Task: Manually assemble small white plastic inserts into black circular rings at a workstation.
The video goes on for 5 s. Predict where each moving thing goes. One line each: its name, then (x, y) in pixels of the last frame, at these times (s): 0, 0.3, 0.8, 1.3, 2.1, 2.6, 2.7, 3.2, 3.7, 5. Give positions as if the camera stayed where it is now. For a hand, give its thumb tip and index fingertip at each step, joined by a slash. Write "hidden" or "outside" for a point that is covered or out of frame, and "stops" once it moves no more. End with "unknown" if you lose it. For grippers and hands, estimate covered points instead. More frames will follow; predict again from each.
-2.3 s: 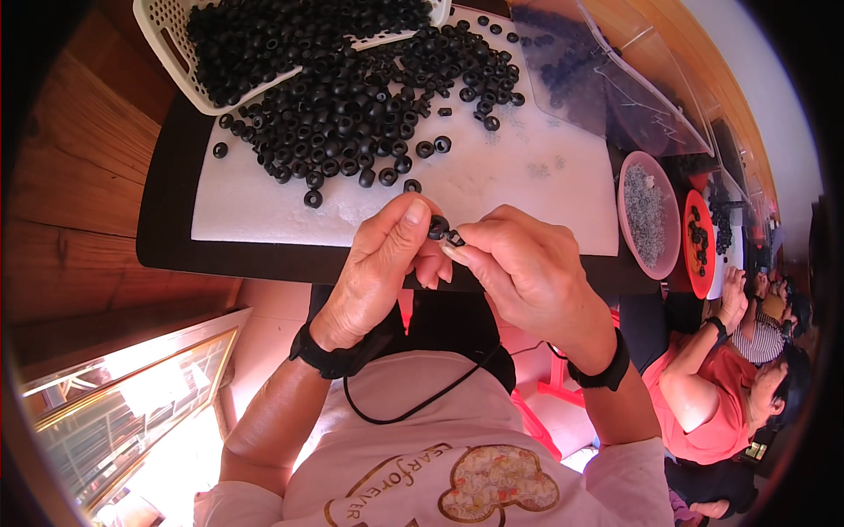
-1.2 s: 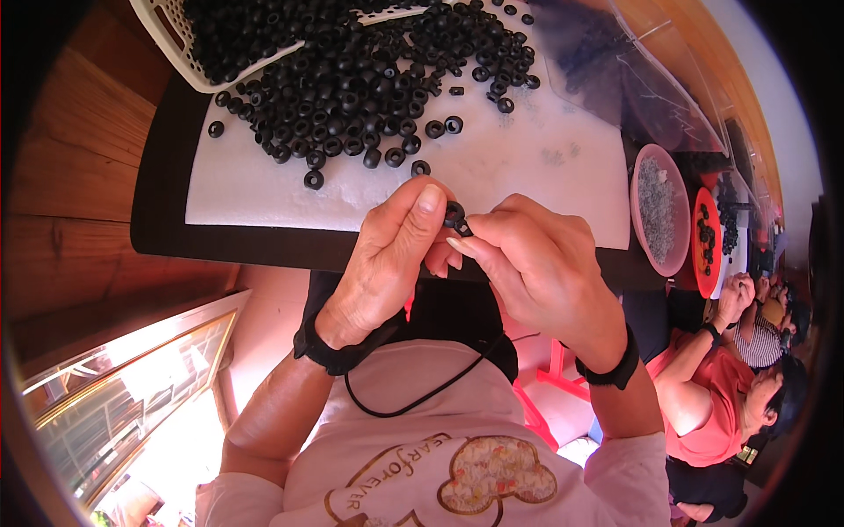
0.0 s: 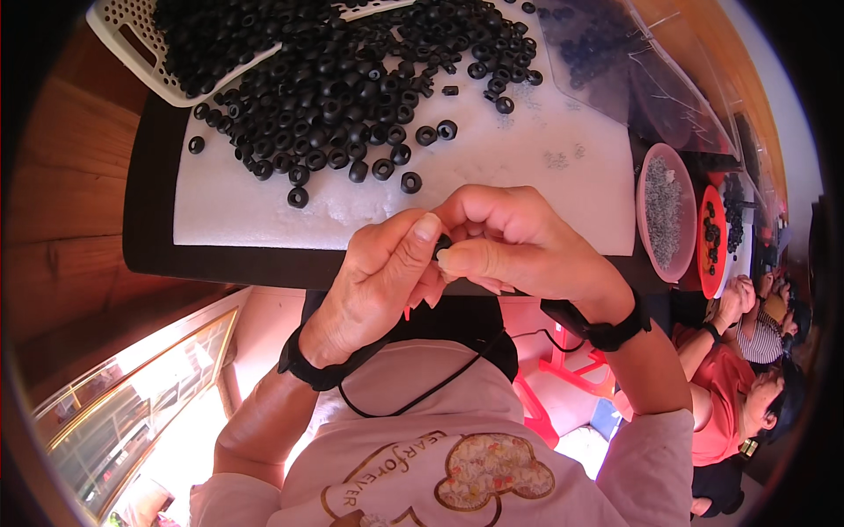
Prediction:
black round ring: (442, 245) (436, 235) (444, 250) (444, 252) (411, 226) (434, 229) (435, 229) (433, 224) (431, 224) (441, 241)
small black plastic insert: hidden hidden hidden hidden hidden hidden hidden hidden (452, 232) (453, 257)
left hand: (431, 218)/(455, 245) (418, 208)/(447, 241) (426, 219)/(455, 252) (434, 223)/(451, 263) (383, 201)/(414, 221) (414, 209)/(436, 224) (415, 209)/(437, 225) (424, 212)/(440, 220) (411, 199)/(439, 226) (417, 213)/(447, 237)
right hand: (446, 255)/(437, 251) (437, 251)/(442, 232) (444, 264)/(432, 246) (443, 266)/(425, 245) (422, 249)/(444, 248) (458, 226)/(453, 271) (459, 221)/(450, 277) (462, 225)/(457, 269) (454, 247)/(467, 247) (448, 278)/(478, 269)

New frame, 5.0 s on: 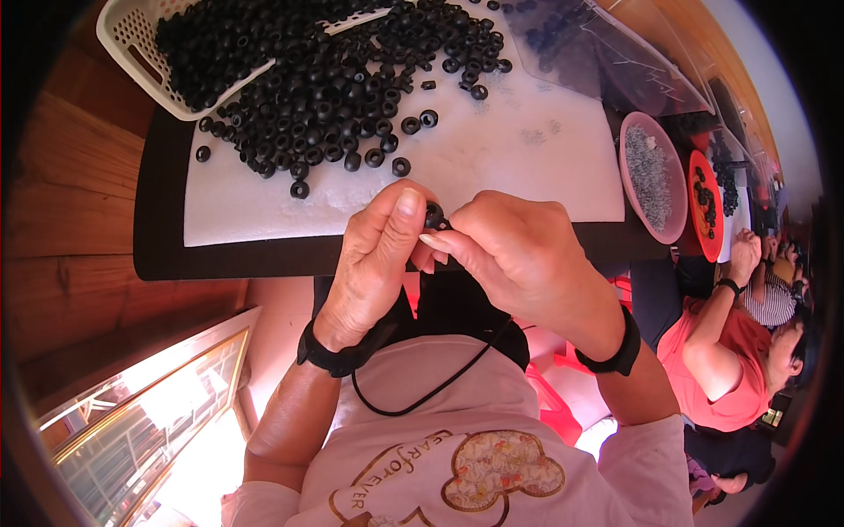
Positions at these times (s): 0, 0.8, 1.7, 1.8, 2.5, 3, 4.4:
black round ring: (433, 215) (431, 215) (444, 238) (443, 242) (432, 235) (435, 226) (434, 211)
left hand: (406, 187)/(439, 214) (409, 187)/(439, 220) (425, 204)/(443, 234) (427, 208)/(447, 235) (417, 197)/(444, 244) (425, 192)/(438, 250) (419, 186)/(439, 224)
right hand: (442, 246)/(470, 234) (436, 242)/(460, 219) (444, 260)/(470, 230) (443, 261)/(469, 226) (433, 241)/(437, 227) (429, 236)/(441, 226) (470, 107)/(474, 108)

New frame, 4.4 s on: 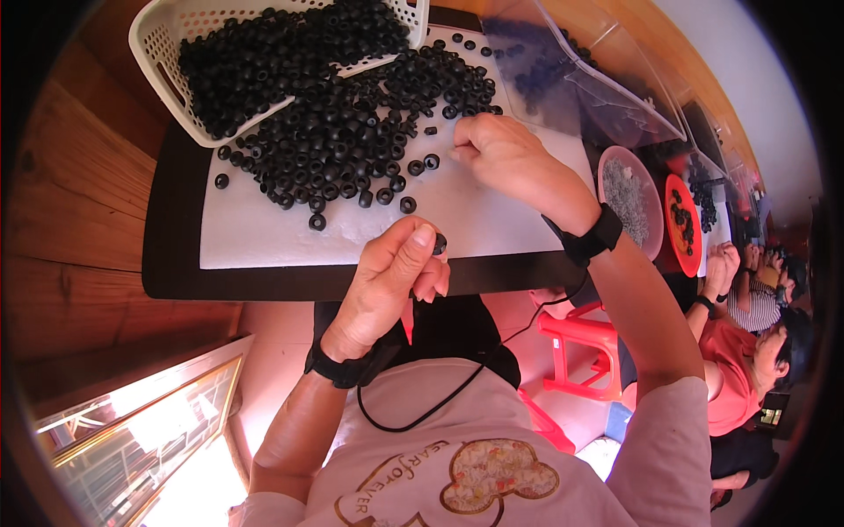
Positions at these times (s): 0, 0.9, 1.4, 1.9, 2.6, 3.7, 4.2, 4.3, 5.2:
black round ring: (438, 244) (439, 247) (418, 247) (430, 249) (436, 251) (446, 261) (439, 252) (440, 250) (457, 257)
small black plastic insert: hidden hidden (478, 196) (488, 221) (456, 263) (456, 261) hidden hidden hidden
left hand: (426, 223)/(441, 255) (428, 227)/(441, 259) (406, 227)/(426, 251) (414, 223)/(432, 257) (419, 225)/(439, 258) (425, 231)/(441, 264) (429, 222)/(448, 264) (429, 222)/(446, 265) (422, 246)/(442, 274)
right hand: (465, 150)/(468, 151) (438, 107)/(445, 106) (487, 206)/(484, 202) (494, 228)/(491, 222) (462, 271)/(472, 262) (460, 273)/(474, 260) (445, 255)/(437, 256) (445, 254)/(437, 256) (463, 269)/(463, 242)

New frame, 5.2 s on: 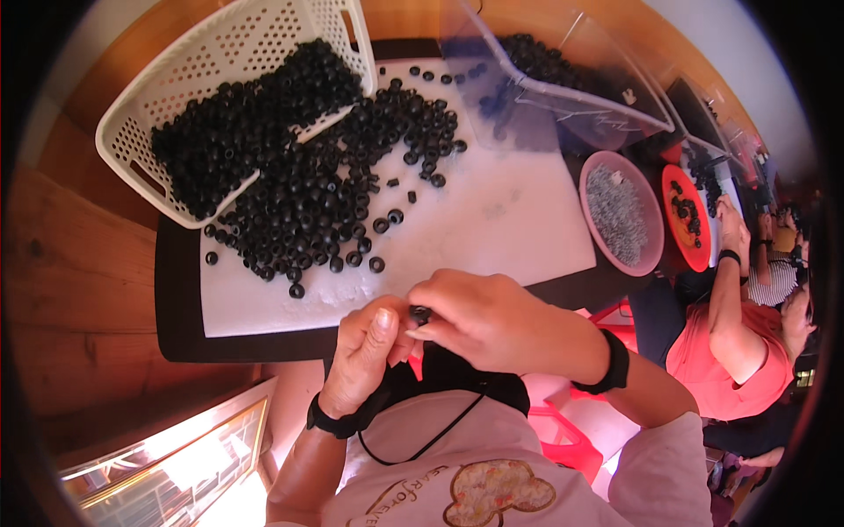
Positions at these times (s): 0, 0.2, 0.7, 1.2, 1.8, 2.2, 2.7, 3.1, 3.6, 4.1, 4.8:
black round ring: (419, 315) (526, 160) hidden hidden hidden hidden hidden hidden hidden hidden hidden
black round ring: (438, 180) (438, 180) (438, 180) (424, 214) (406, 260) (392, 286) (402, 297) (410, 309) (406, 302) (402, 302) (392, 298)
tiny silvery spring: hidden hidden hidden hidden hidden hidden hidden hidden hidden (438, 213) (401, 302)
left hand: (385, 308)/(416, 326) (402, 312)/(421, 334) (413, 309)/(424, 329) (419, 305)/(426, 328) (380, 291)/(413, 311) (381, 289)/(409, 286) (395, 302)/(419, 294) (401, 304)/(423, 302) (397, 303)/(420, 306) (389, 299)/(416, 303) (379, 296)/(409, 295)
right hand: (427, 324)/(424, 299) (530, 182)/(525, 155) (484, 157)/(470, 144) (436, 184)/(436, 175) (413, 271)/(413, 254) (431, 312)/(417, 285) (433, 325)/(415, 288) (419, 321)/(398, 296) (489, 186)/(484, 180) (447, 208)/(450, 209) (431, 323)/(402, 294)

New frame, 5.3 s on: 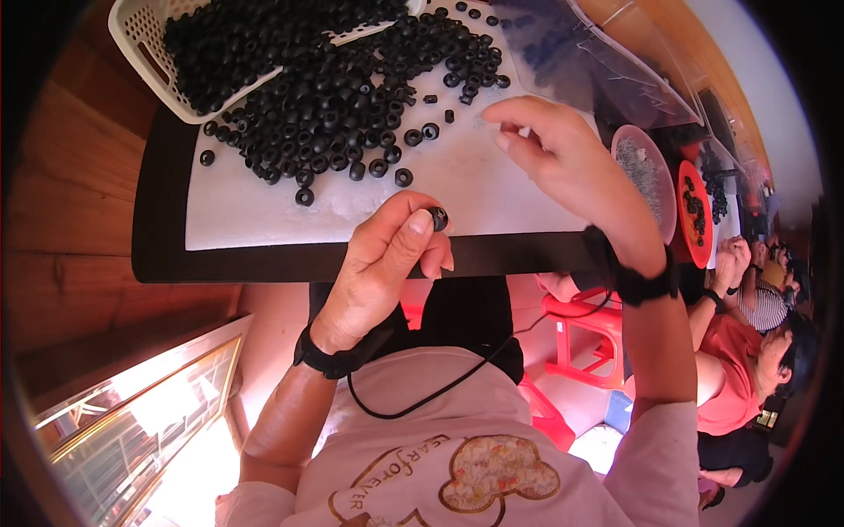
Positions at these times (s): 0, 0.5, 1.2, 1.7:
small black plastic insert: (450, 116) (456, 147) (469, 215) (468, 243)
black round ring: (437, 219) (442, 224) (433, 232) (438, 250)
tiny silvery spring: (442, 216) (448, 222) (438, 230) (446, 246)
left hand: (423, 212)/(446, 219) (433, 214)/(448, 233) (417, 215)/(442, 235) (424, 230)/(441, 258)
right hand: (502, 139)/(486, 117) (473, 128)/(465, 120) (483, 224)/(475, 218) (483, 249)/(479, 242)

